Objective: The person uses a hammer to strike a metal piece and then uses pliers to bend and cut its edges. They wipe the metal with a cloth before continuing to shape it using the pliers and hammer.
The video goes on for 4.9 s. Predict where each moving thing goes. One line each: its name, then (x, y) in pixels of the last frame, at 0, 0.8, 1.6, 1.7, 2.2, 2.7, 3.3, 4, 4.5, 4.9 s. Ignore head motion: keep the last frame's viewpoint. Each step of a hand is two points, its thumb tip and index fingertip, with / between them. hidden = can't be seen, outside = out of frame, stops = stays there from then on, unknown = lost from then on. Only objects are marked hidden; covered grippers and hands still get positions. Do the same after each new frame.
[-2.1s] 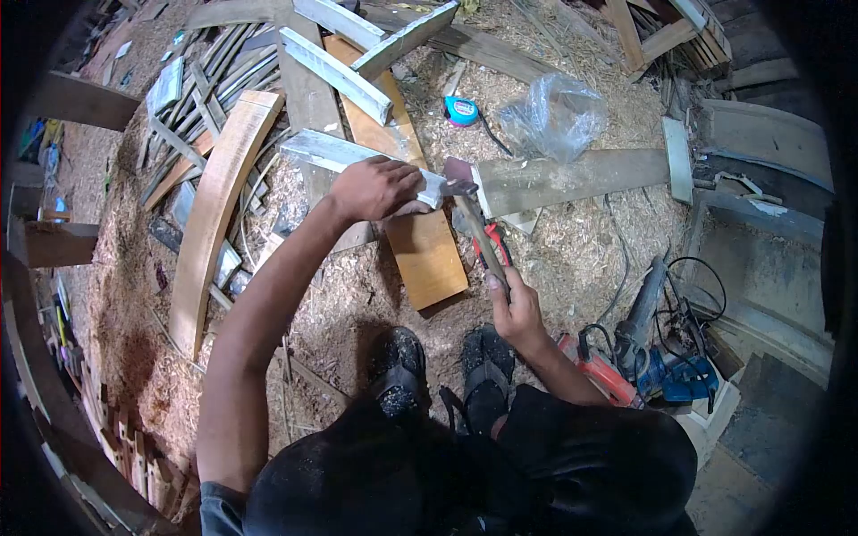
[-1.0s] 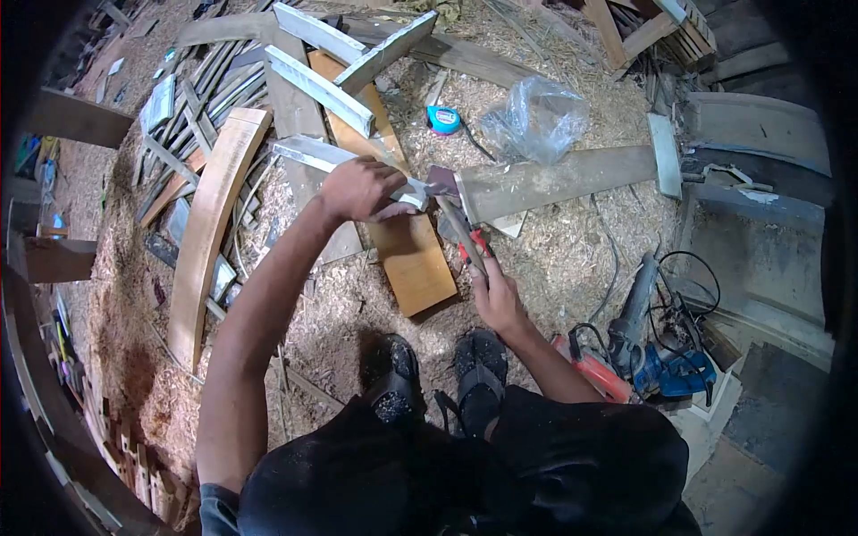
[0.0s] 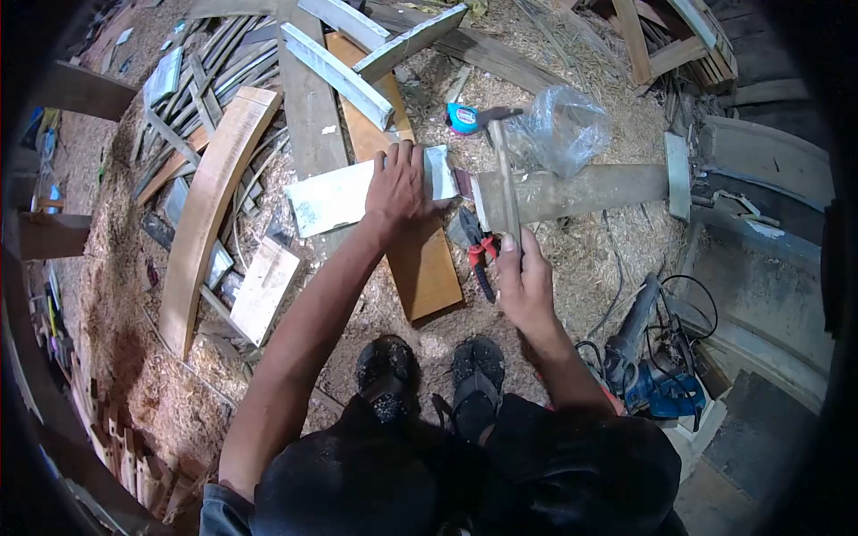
pale folded sheet-metal piece: (369, 192) (369, 189) (355, 180) (356, 176) (357, 174) (367, 195) stops
wooden-handled hammer: (508, 188) (497, 193) (478, 241) (491, 242) (488, 237) (492, 233) (514, 197) (483, 224) (475, 227) (496, 206)
left hand: (449, 202)/(414, 148) (441, 193)/(415, 152) (423, 219)/(415, 187) (421, 204)/(407, 192) (420, 205)/(412, 188) (450, 210)/(419, 149) (447, 207)/(416, 149) (447, 208)/(417, 170) (449, 204)/(415, 168) (437, 206)/(416, 166)
right hand: (502, 243)/(498, 234) (509, 240)/(505, 236) (496, 289)/(496, 279) (499, 291)/(498, 281) (499, 279)/(500, 269) (497, 283)/(498, 264) (504, 259)/(508, 236) (491, 274)/(491, 252) (492, 273)/(494, 249) (499, 260)/(500, 243)

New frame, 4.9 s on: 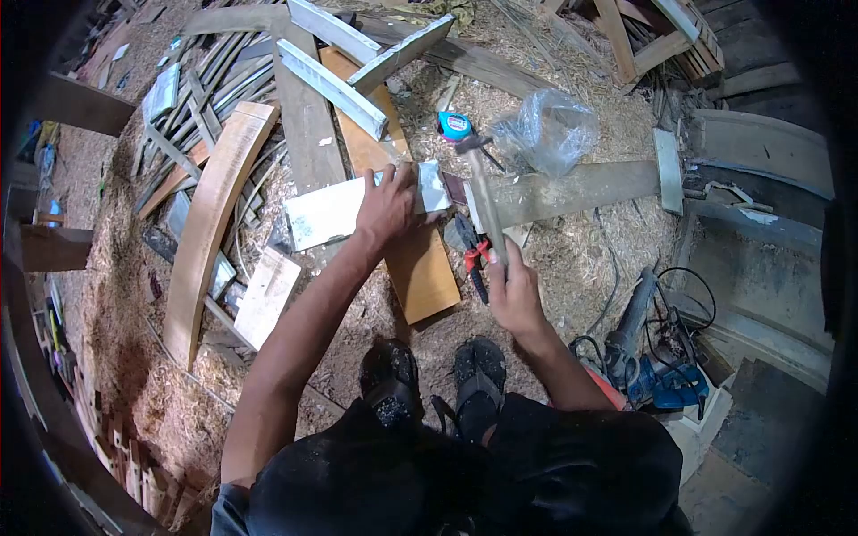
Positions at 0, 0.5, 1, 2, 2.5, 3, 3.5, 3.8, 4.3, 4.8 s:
pale folded sheet-metal piece: (365, 205) (364, 207) (365, 206) (365, 207) (355, 195) (353, 191) (355, 186) (360, 198) stops
wooden-handled hammer: (488, 208) (499, 211) (480, 227) (474, 231) (484, 236) (472, 230) (495, 217) (493, 213) (492, 218) (482, 223)
left hand: (432, 211)/(410, 173) (436, 216)/(411, 173) (438, 213)/(413, 164) (439, 215)/(412, 172) (421, 219)/(407, 183) (395, 219)/(397, 191) (394, 218)/(403, 182) (432, 227)/(411, 164) (437, 203)/(411, 158) (435, 199)/(404, 178)
right hand: (494, 259)/(494, 243) (494, 263)/(494, 244) (493, 263)/(491, 248) (486, 273)/(488, 252) (490, 282)/(491, 267) (497, 280)/(498, 236) (510, 269)/(514, 225) (502, 269)/(509, 227) (492, 274)/(501, 236) (491, 273)/(498, 236)

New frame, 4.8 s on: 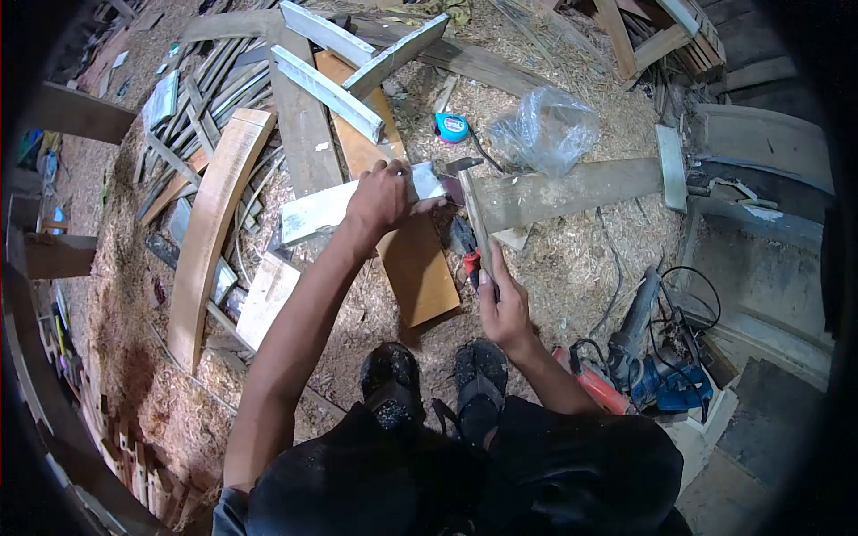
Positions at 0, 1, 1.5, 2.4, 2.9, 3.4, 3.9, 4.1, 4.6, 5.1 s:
pale folded sheet-metal piece: (361, 202) (357, 197) (360, 204) (359, 207) (363, 209) (377, 224) (377, 224) (378, 227) stops
wooden-handled hammer: (479, 226) (473, 219) (485, 205) (485, 237) (477, 237) (493, 230) (472, 225) (483, 227) (485, 227) (494, 230)
left hand: (432, 202)/(401, 182) (434, 202)/(397, 185) (431, 209)/(404, 170) (434, 217)/(406, 165) (436, 211)/(403, 167) (437, 216)/(402, 173) (436, 217)/(402, 174) (435, 220)/(400, 178) (434, 222)/(398, 176) (430, 225)/(398, 181)
right hand: (488, 277)/(495, 239) (494, 268)/(497, 231) (500, 260)/(508, 220) (482, 289)/(492, 253) (484, 284)/(492, 248) (494, 260)/(500, 232) (476, 261)/(481, 226) (478, 266)/(491, 230) (480, 265)/(492, 229) (489, 259)/(496, 227)

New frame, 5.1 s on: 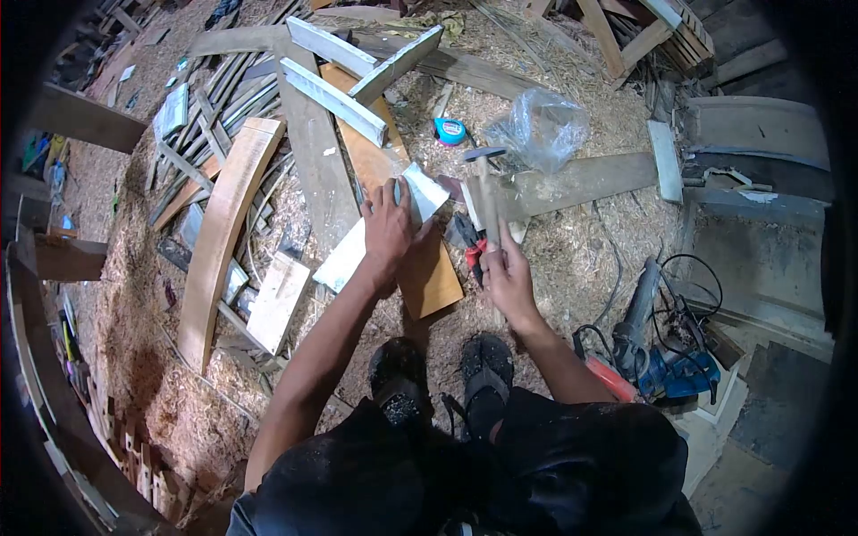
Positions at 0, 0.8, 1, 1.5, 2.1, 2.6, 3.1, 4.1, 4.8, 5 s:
pale folded sheet-metal piece: (381, 228) (360, 208) (360, 209) (367, 204) (368, 202) (363, 202) (362, 201) (364, 207) stops
wooden-handled hammer: (492, 221) (484, 248) (488, 247) (474, 226) (478, 214) (479, 226) (478, 211) (474, 222) (488, 207) (470, 227)
left hand: (432, 221)/(401, 181) (393, 223)/(411, 213) (395, 228)/(411, 215) (434, 203)/(400, 157) (433, 201)/(398, 161) (424, 214)/(403, 184) (430, 205)/(393, 195) (429, 219)/(401, 170) stops
right hand: (489, 248)/(495, 219) (494, 299)/(500, 268) (501, 294)/(507, 267) (479, 268)/(488, 235) (484, 257)/(494, 228) (486, 269)/(488, 242) (487, 267)/(494, 229) (487, 265)/(492, 231) (491, 263)/(499, 229) (484, 269)/(491, 238)

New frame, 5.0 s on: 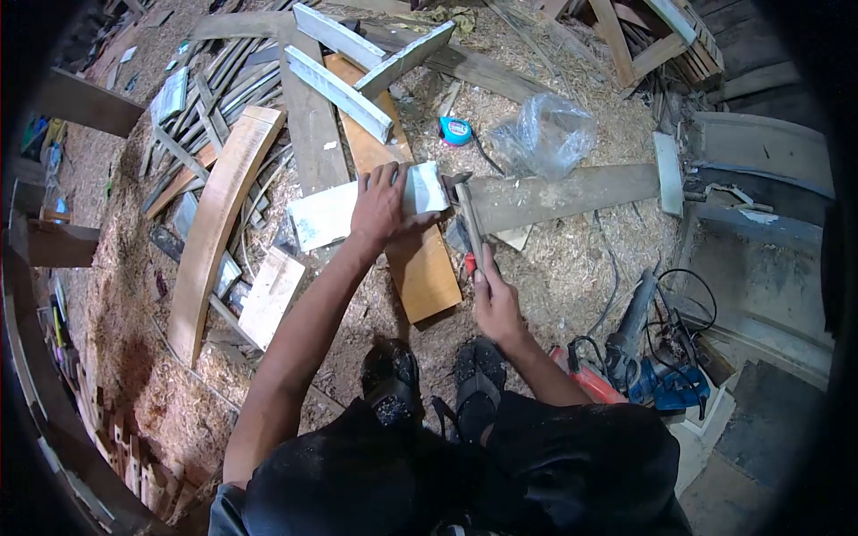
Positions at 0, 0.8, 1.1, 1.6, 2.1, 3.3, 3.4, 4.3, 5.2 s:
pale folded sheet-metal piece: (366, 206) (367, 205) (368, 204) (359, 190) (362, 178) (399, 276) (401, 276) (406, 260) (399, 285)
wooden-handled hammer: (472, 232) (494, 224) (484, 218) (486, 243) (502, 231) (502, 194) stops
red-and-black-handled pliers: (469, 261) (469, 261) (469, 261) (469, 261) (469, 261) (479, 269) (473, 274) (458, 263) (445, 231)
left hand: (435, 218)/(403, 163) (436, 219)/(405, 167) (432, 219)/(407, 167) (411, 218)/(403, 191) (407, 208)/(407, 183) (397, 218)/(403, 222) (395, 220)/(401, 222) (448, 283)/(444, 277) (385, 265)/(380, 273)
right hand: (484, 275)/(493, 244) (491, 272)/(502, 240) (490, 271)/(501, 234) (497, 294)/(502, 266) (504, 277)/(510, 251) (470, 283)/(489, 257) (459, 286)/(480, 262) (466, 260)/(449, 258) (449, 246)/(456, 235)

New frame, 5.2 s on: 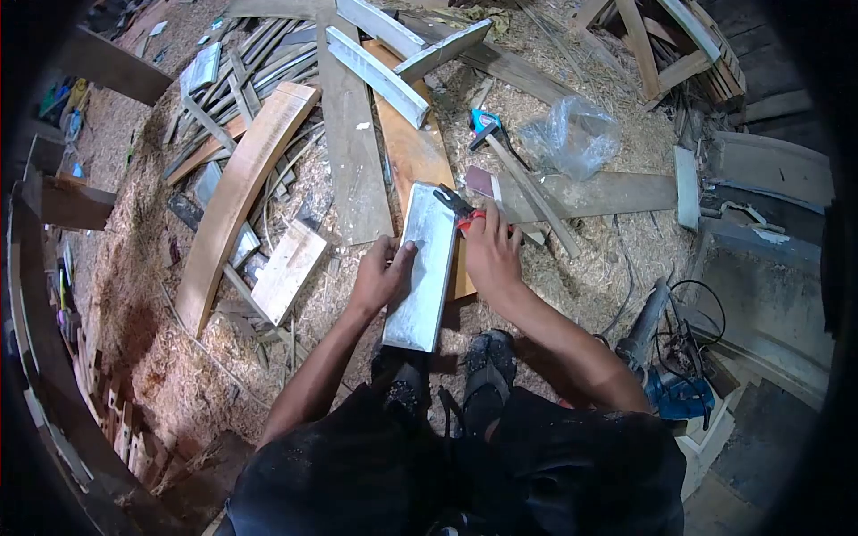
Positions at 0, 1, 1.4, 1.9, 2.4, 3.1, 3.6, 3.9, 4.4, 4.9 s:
pale folded sheet-metal piece: (421, 267) (381, 280) (382, 282) (379, 275) (384, 274) (378, 283) (382, 284) (383, 279) (382, 274) (386, 247)
red-and-black-handled pliers: (472, 217) (460, 229) (455, 236) (448, 248) (469, 238) (457, 233) (459, 234) (459, 239) (456, 244) (449, 234)
left hand: (409, 245)/(402, 254) (375, 244)/(378, 259) (379, 246)/(380, 259) (366, 248)/(358, 264) (369, 246)/(358, 266) (371, 248)/(360, 272) (380, 256)/(361, 270) (374, 259)/(356, 269) (370, 254)/(355, 264) (382, 224)/(368, 218)
right hand: (474, 233)/(481, 223) (467, 240)/(474, 222) (462, 246)/(468, 241) (460, 261)/(464, 243) (476, 264)/(470, 236) (471, 244)/(465, 208) (462, 249)/(458, 213) (464, 254)/(458, 219) (459, 260)/(456, 234) (453, 248)/(459, 205)

